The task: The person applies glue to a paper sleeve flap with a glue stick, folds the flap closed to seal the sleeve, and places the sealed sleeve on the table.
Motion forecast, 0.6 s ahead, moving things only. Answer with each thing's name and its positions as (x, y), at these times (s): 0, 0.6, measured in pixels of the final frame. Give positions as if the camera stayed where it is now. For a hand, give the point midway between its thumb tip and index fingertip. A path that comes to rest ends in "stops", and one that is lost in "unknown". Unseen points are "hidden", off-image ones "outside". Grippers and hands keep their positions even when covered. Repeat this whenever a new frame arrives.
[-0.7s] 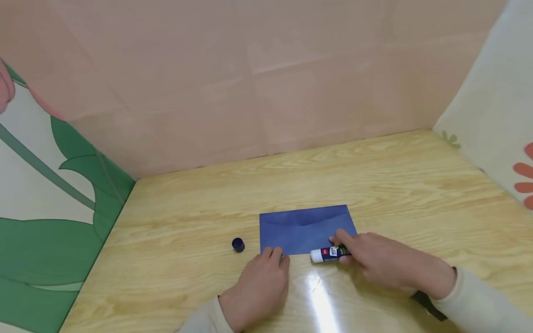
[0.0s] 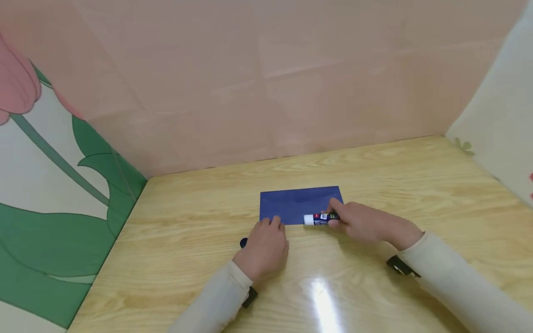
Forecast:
blue paper envelope sleeve: (302, 205) (295, 195)
blue and white glue stick: (323, 218) (317, 205)
left hand: (293, 236) (291, 223)
right hand: (338, 221) (331, 205)

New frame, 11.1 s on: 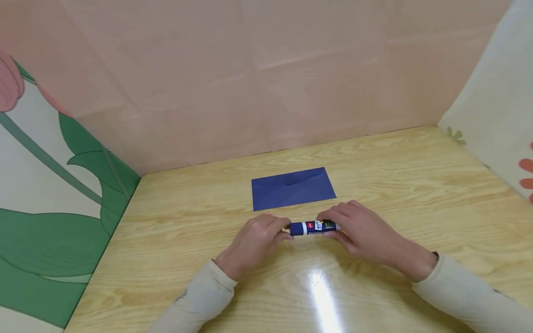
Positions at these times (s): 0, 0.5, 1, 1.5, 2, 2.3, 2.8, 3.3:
blue and white glue stick: (318, 227) (316, 229) (316, 236) (316, 230) (335, 211) (358, 199) (358, 189) (353, 187)
dark blue glue stick cap: (296, 228) (297, 231) (298, 240) (297, 232) (319, 209) (345, 192) (346, 181) (342, 180)
left hand: (302, 233) (303, 235) (302, 240) (303, 235) (298, 246) stops
right hand: (332, 227) (329, 231) (328, 237) (330, 233) (351, 215) (371, 203) (369, 202) (367, 200)

